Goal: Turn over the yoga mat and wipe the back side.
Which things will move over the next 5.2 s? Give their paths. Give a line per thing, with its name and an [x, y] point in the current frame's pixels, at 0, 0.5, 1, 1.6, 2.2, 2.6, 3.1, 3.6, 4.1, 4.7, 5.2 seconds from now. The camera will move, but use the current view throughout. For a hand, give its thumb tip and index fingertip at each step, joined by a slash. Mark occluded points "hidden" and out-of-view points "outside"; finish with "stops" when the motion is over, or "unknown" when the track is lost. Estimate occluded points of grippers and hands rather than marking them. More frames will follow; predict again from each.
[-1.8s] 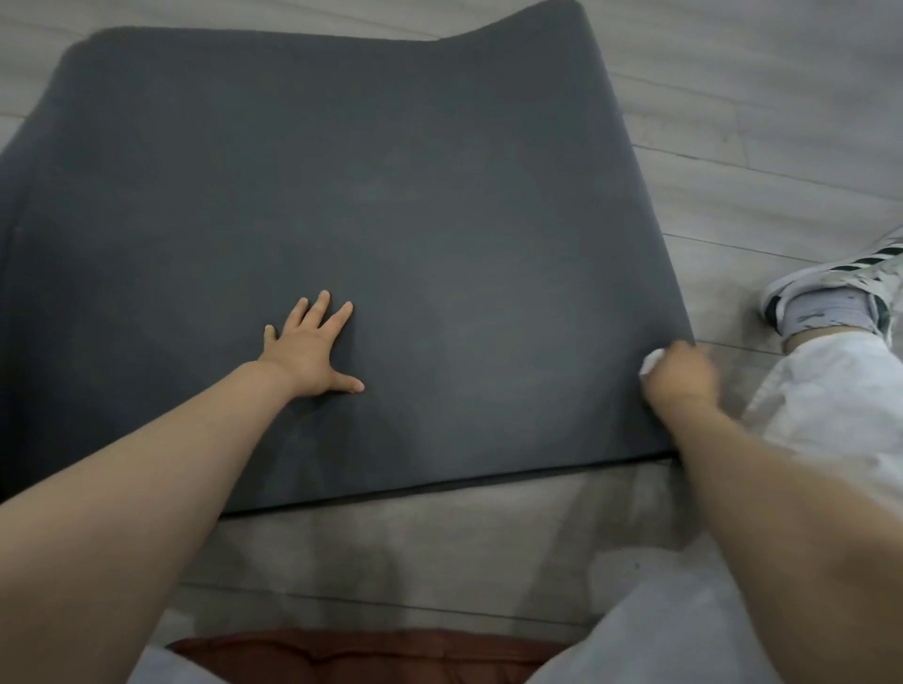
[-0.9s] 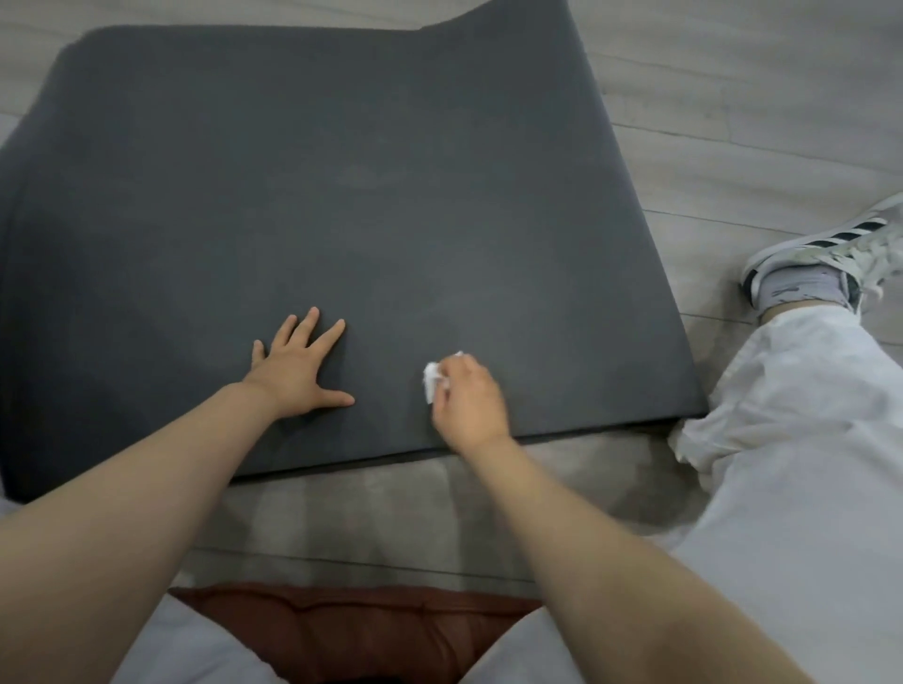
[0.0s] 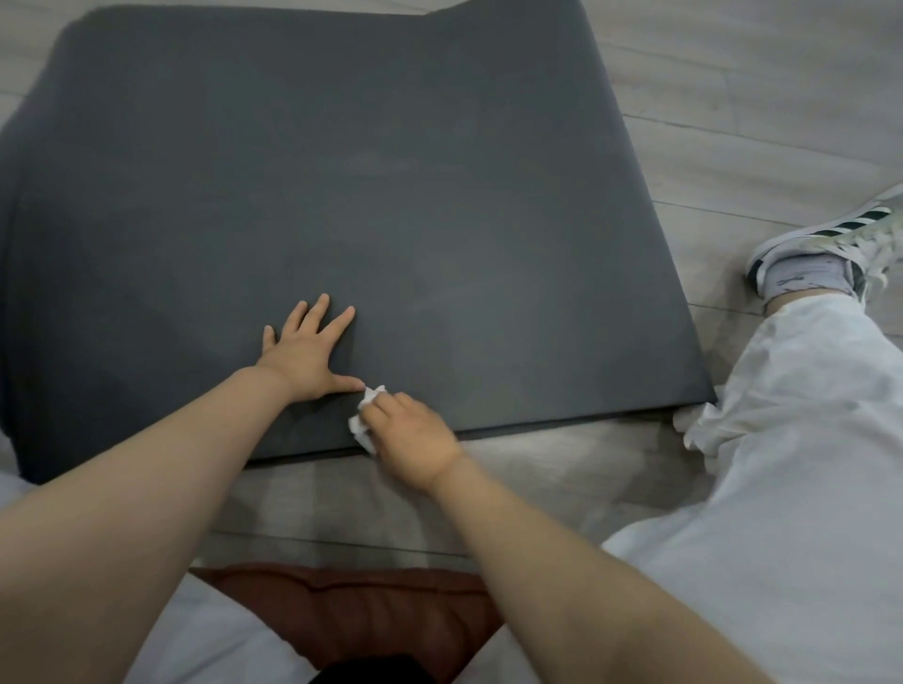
crumpled white wipe: [367, 417] [648, 378] [431, 390] [398, 307] [436, 413] [437, 194] [465, 180] [483, 327] [538, 391] [553, 353] [530, 200]
left hand: [365, 382]/[350, 304] [366, 382]/[348, 303] [368, 348]/[350, 305] [356, 295]/[346, 267] [350, 293]/[347, 265] [347, 293]/[346, 265] [345, 292]/[346, 267] [344, 292]/[347, 267] [345, 290]/[345, 268] [396, 298]/[392, 269] [423, 298]/[426, 272]
right hand: [384, 443]/[377, 418] [660, 372]/[667, 367] [445, 414]/[438, 396] [423, 311]/[394, 307] [462, 412]/[446, 411] [444, 187]/[448, 196] [461, 179]/[472, 183] [492, 338]/[486, 333] [549, 402]/[542, 397] [566, 356]/[569, 359] [529, 193]/[542, 198]

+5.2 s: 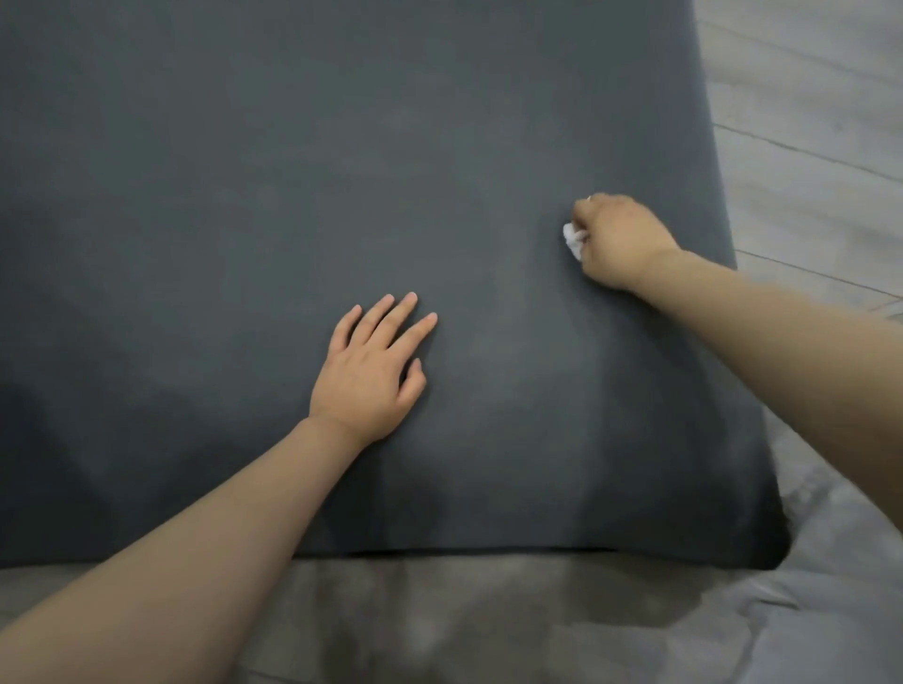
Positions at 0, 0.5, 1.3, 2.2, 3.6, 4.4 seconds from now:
crumpled white wipe: [574, 238] [603, 241] [660, 231] [666, 204] [698, 588] [773, 349]
left hand: [412, 361]/[424, 321] [507, 372]/[514, 320] [506, 368]/[514, 318] [503, 370]/[509, 322] [433, 454]/[454, 394] [427, 473]/[445, 410]
right hand: [575, 230]/[591, 237] [602, 241]/[610, 233] [661, 235]/[660, 224] [676, 202]/[677, 187] [694, 576]/[705, 599] [769, 358]/[798, 343]

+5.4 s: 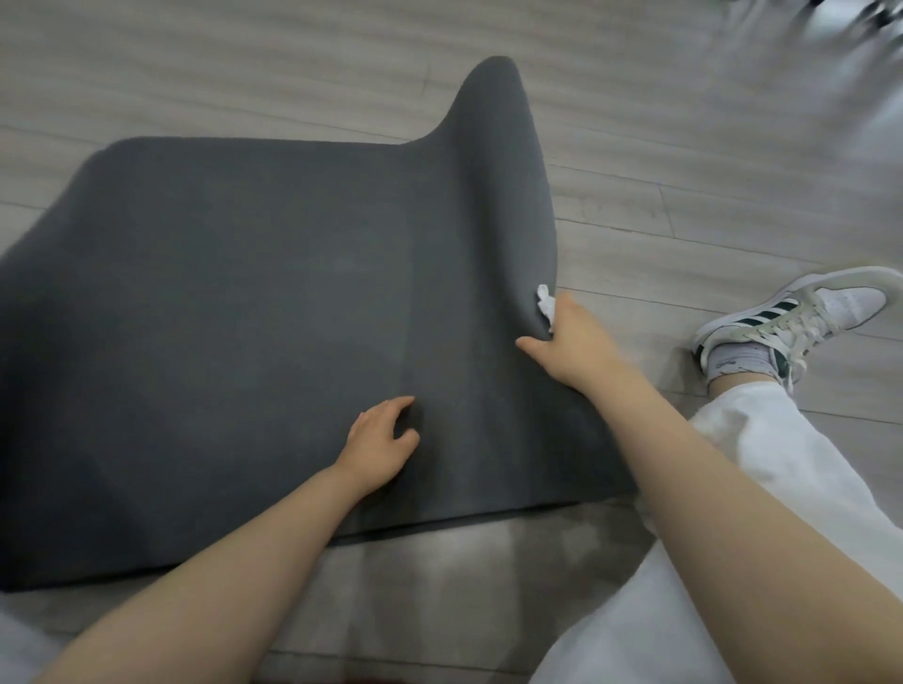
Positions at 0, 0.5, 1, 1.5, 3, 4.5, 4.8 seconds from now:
dark gray yoga mat: [303, 338] [265, 320] [272, 322] [249, 337] [472, 279] [339, 323] [342, 319]
crumpled white wipe: [546, 305] [315, 302] [222, 344] [334, 328] [535, 232] [405, 310] [463, 307]
left hand: [414, 429]/[409, 398] [303, 282]/[341, 298] [205, 339]/[203, 341] [39, 384]/[8, 382] [347, 306]/[340, 291] [102, 337]/[106, 276] [181, 352]/[179, 320]
right hand: [520, 337]/[547, 302] [303, 338]/[338, 310] [224, 346]/[232, 347] [336, 334]/[330, 327] [541, 232]/[553, 233] [423, 312]/[427, 321] [474, 309]/[477, 317]

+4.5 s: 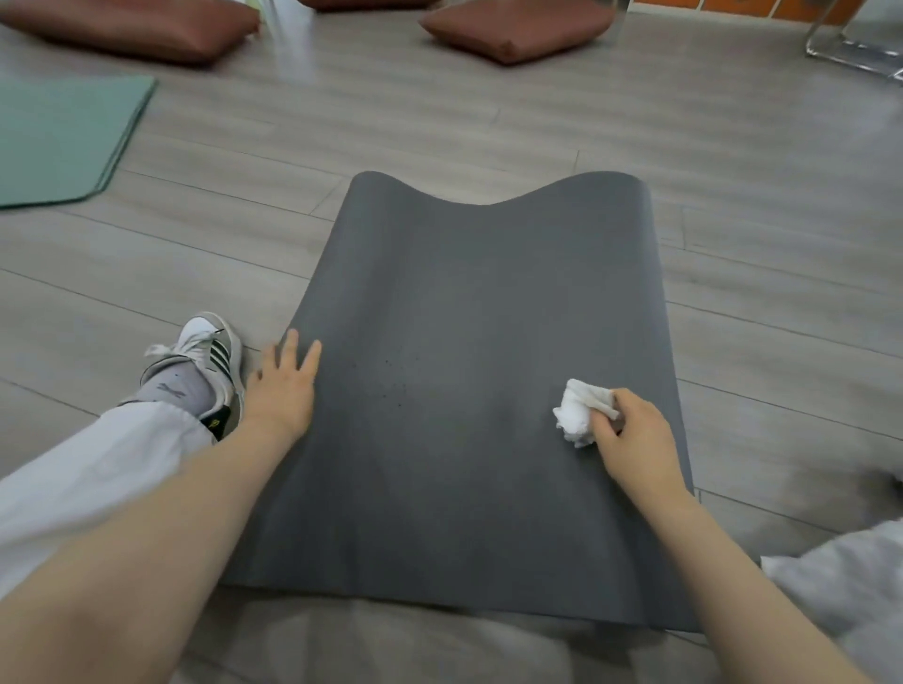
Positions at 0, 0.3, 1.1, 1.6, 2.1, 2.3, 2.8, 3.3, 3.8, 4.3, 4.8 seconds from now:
dark gray yoga mat: [480, 395] [485, 391] [456, 395] [443, 379] [437, 357] [435, 357] [428, 356] [441, 360] [505, 383] [534, 401] [536, 393]
crumpled white wipe: [583, 410] [640, 413] [671, 396] [470, 363] [451, 374] [518, 379] hidden hidden hidden [844, 454] [720, 471]
left hand: [300, 389]/[313, 337] [358, 413]/[357, 381] [607, 453]/[559, 406] [470, 422]/[485, 414] [418, 400]/[413, 336] [394, 427]/[406, 361] [389, 439]/[401, 378] [459, 418]/[432, 382] [637, 470]/[591, 400] [694, 621]/[697, 532] [580, 531]/[581, 479]
right hand: [601, 415]/[608, 427] [655, 419]/[655, 427] [671, 402]/[647, 393] [499, 375]/[505, 355] [479, 382]/[475, 382] [535, 391]/[532, 379] [504, 422]/[511, 427] [536, 380]/[564, 364] [767, 402]/[832, 392] [844, 466]/[862, 443] [733, 468]/[713, 462]

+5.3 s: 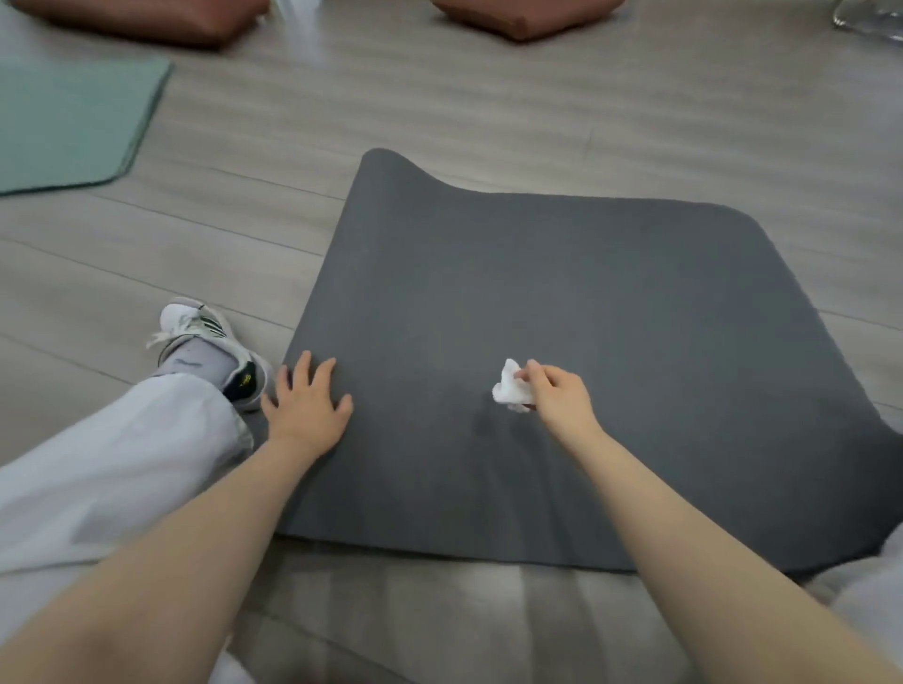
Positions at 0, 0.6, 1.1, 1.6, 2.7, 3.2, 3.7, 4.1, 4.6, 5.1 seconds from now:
dark gray yoga mat: [571, 367] [571, 367] [571, 367] [474, 361] [483, 360] stops
crumpled white wipe: [512, 386] [341, 327] [409, 341] [321, 327] [327, 342] [451, 357] [487, 373] [274, 380] [551, 403] [272, 414]
left hand: [345, 401]/[329, 366] [299, 420]/[278, 390] [269, 407]/[273, 398] [269, 360]/[273, 361] [266, 358]/[295, 341] [276, 341]/[298, 333] [283, 339]/[301, 335] [270, 323]/[291, 337] [289, 353]/[297, 335] [286, 365]/[292, 354]
right hand: [528, 370]/[513, 385] [348, 313]/[353, 312] [414, 347]/[409, 345] [323, 326]/[334, 331] [323, 357]/[324, 357] [440, 366]/[445, 368] [478, 393]/[481, 391] [264, 406]/[268, 402] [534, 424]/[541, 424] [281, 436]/[273, 430]

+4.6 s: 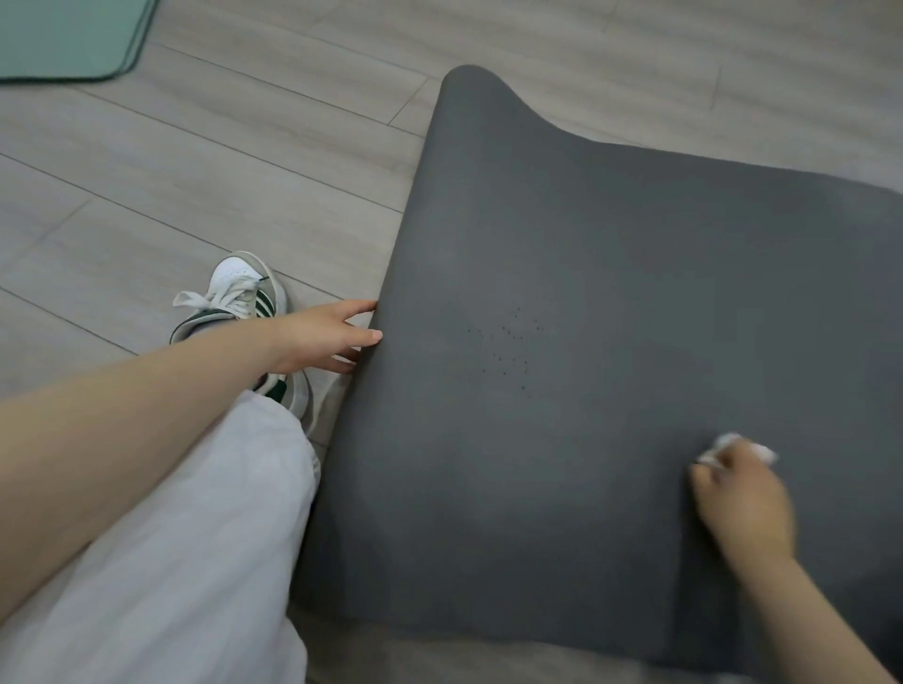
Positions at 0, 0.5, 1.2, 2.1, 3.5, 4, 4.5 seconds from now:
crumpled white wipe: [734, 451] [363, 423] [321, 467] [446, 534] [331, 551] [426, 271] [470, 268]
left hand: [381, 336]/[385, 309] [375, 350]/[376, 332] [376, 353]/[376, 346] [379, 349]/[375, 349] [360, 312]/[368, 345] [352, 297]/[365, 345] [367, 317]/[372, 350]
right hand: [704, 474]/[712, 474] [376, 454]/[364, 444] [331, 509]/[315, 486] [461, 583]/[449, 574] [362, 578]/[346, 574] [435, 292]/[420, 288] [457, 284]/[455, 283]

